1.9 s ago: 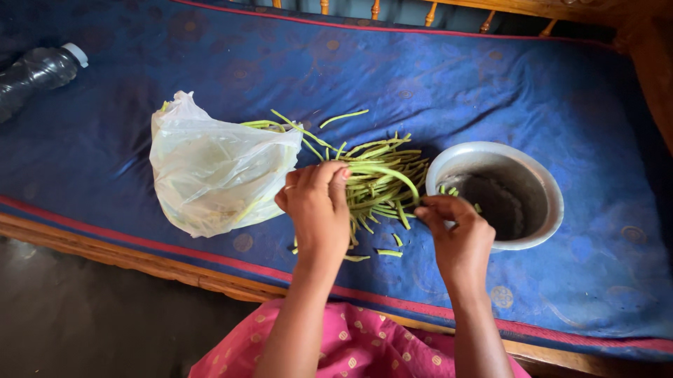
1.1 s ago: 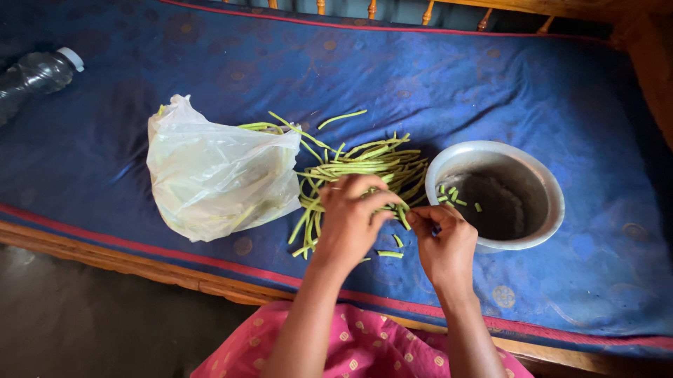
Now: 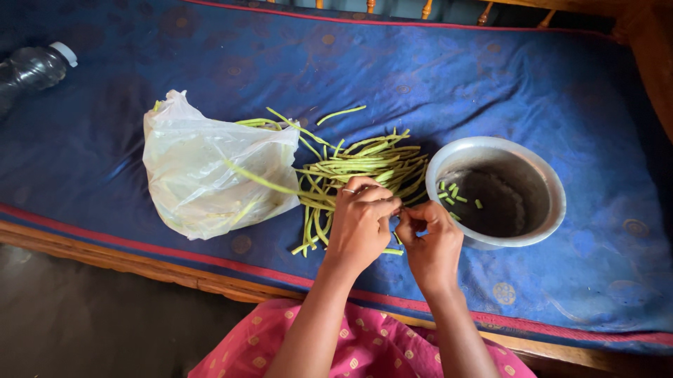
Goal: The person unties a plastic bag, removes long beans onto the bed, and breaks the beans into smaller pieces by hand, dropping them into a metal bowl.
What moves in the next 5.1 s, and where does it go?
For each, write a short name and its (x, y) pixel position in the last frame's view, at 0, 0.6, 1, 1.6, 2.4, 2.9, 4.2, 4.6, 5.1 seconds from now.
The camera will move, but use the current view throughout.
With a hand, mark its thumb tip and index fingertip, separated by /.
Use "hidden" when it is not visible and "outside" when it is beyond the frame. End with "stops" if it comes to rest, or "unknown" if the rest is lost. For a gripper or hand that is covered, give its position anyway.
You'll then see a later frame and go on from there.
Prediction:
long green bean: (313, 196) (330, 211) (325, 220) (336, 224) (329, 242) (335, 244) (338, 237) (340, 234) (359, 236)
left hand: (385, 210)/(397, 202) (400, 200)/(404, 195) (388, 190)/(391, 182) (391, 207)/(398, 175) (391, 211)/(399, 204) (400, 205)/(401, 199) (397, 213)/(405, 207) (400, 211)/(408, 207) (395, 208)/(398, 197)
right hand: (401, 216)/(410, 217) (413, 207)/(414, 214) (401, 215)/(403, 214) (413, 211)/(408, 196) (414, 214)/(408, 205) (420, 208)/(417, 204) (417, 206)/(410, 213) (426, 208)/(415, 214) (409, 215)/(408, 203)

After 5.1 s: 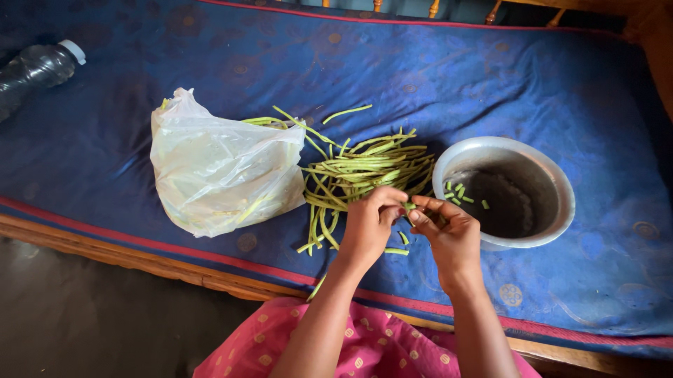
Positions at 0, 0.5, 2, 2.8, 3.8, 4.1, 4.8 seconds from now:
long green bean: (363, 233) (344, 237) (346, 231) (368, 224) (364, 226) (405, 202) (349, 243)
left hand: (400, 205)/(403, 195) (406, 211)/(409, 208) (399, 213)/(410, 212) (399, 206)/(402, 194) (410, 206)/(415, 205) (399, 201)/(409, 185) (411, 212)/(411, 217)
right hand: (414, 213)/(413, 201) (419, 212)/(418, 210) (419, 216)/(418, 210) (410, 214)/(413, 204) (435, 205)/(426, 209) (425, 209)/(421, 204) (422, 209)/(418, 211)

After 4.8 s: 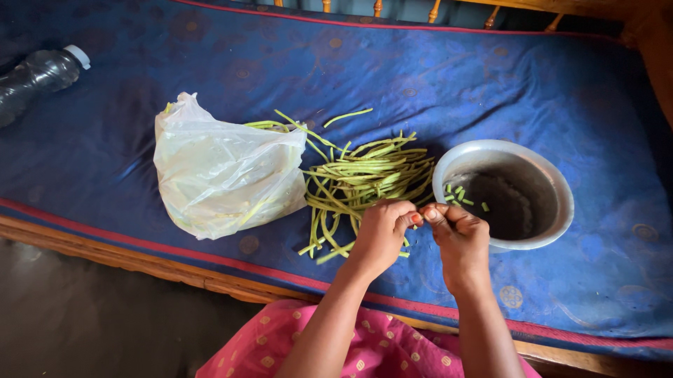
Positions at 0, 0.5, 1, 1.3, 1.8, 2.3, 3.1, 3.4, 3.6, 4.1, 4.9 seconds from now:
long green bean: (352, 245) (348, 248) (345, 253) (345, 252) (351, 232) (412, 204) (420, 214) (422, 216) (412, 206) (413, 211) (414, 215)
left hand: (415, 214)/(415, 219) (413, 212)/(414, 217) (406, 208)/(404, 195) (412, 209)/(410, 207) (417, 215)/(416, 216) (410, 204)/(412, 189) (417, 214)/(418, 215) (419, 212)/(421, 211) (408, 206)/(418, 202) (413, 211)/(412, 200) (410, 208)/(417, 206)
right hand: (426, 210)/(422, 213) (436, 208)/(426, 214) (414, 214)/(414, 206) (419, 211)/(421, 207) (429, 212)/(424, 212) (432, 210)/(424, 202) (431, 211)/(426, 212) (439, 213)/(432, 213) (440, 211)/(434, 205) (420, 210)/(419, 206) (442, 206)/(432, 209)

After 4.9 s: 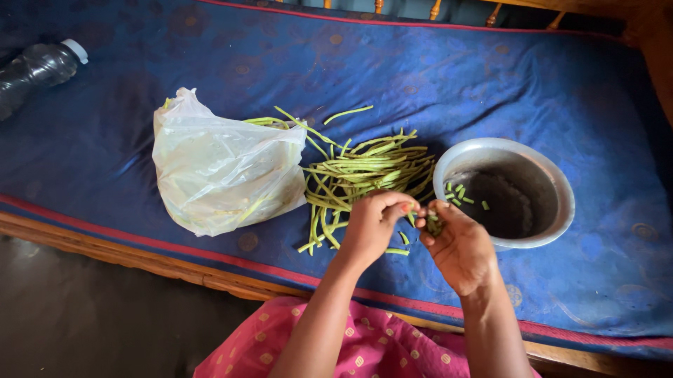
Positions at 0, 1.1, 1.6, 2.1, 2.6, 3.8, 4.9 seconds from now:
left hand: (408, 206)/(415, 205) (414, 214)/(416, 214) (418, 209)/(424, 208) (413, 205)/(413, 182) (421, 209)/(418, 211) (417, 208)/(420, 189) (412, 210)/(417, 212)
right hand: (440, 205)/(430, 208) (428, 212)/(422, 212) (440, 205)/(436, 209) (420, 211)/(416, 206) (429, 208)/(425, 210) (425, 209)/(423, 204) (434, 208)/(428, 213)

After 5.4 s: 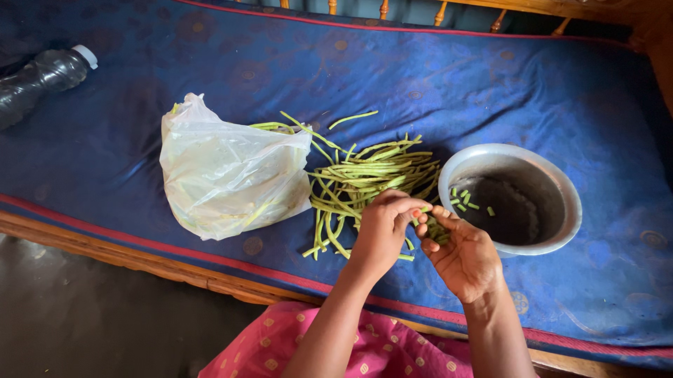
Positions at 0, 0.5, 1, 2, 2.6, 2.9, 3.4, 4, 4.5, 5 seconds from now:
left hand: (414, 210)/(426, 206) (418, 210)/(423, 196) (422, 216)/(421, 215) (414, 212)/(419, 194) (422, 217)/(422, 217) (418, 219)/(421, 220) (420, 212)/(425, 214) (420, 213)/(419, 202) (414, 215)/(416, 216) (414, 207)/(424, 203)
right hand: (447, 211)/(435, 211) (431, 212)/(425, 214) (438, 215)/(432, 219) (429, 215)/(425, 211) (434, 213)/(427, 217) (436, 216)/(426, 221) (444, 212)/(435, 215) (425, 216)/(423, 214) (431, 216)/(423, 219) (446, 211)/(434, 211)

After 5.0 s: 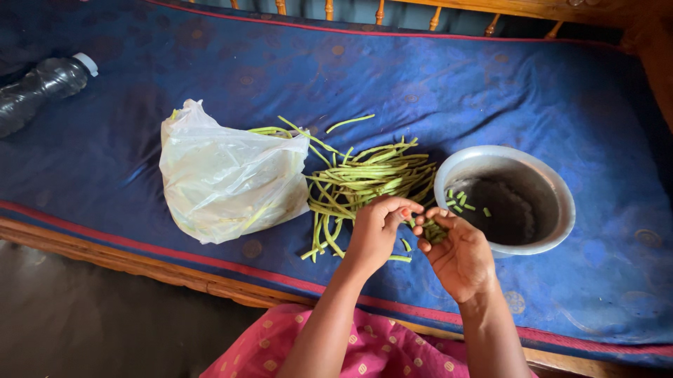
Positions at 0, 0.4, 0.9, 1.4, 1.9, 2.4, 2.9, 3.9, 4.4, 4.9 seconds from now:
long green bean: (412, 217) (415, 223) (415, 228) (415, 225) (414, 220) (420, 222) (424, 224) (417, 220) (421, 224) (410, 211)
left hand: (409, 210)/(419, 206) (416, 214)/(404, 174) (416, 219)/(403, 178) (416, 217)/(396, 173) (413, 221)/(410, 186) (413, 221)/(416, 218) (419, 222)/(421, 218) (416, 221)/(411, 221) (413, 223)/(416, 222) (414, 211)/(412, 200)
right hand: (441, 213)/(429, 213) (421, 220)/(414, 217) (440, 212)/(431, 216) (418, 223)/(414, 218) (421, 220)/(419, 219) (426, 221)/(422, 223) (435, 222)/(425, 225) (422, 220)/(419, 221) (429, 222)/(423, 225) (436, 217)/(426, 212)

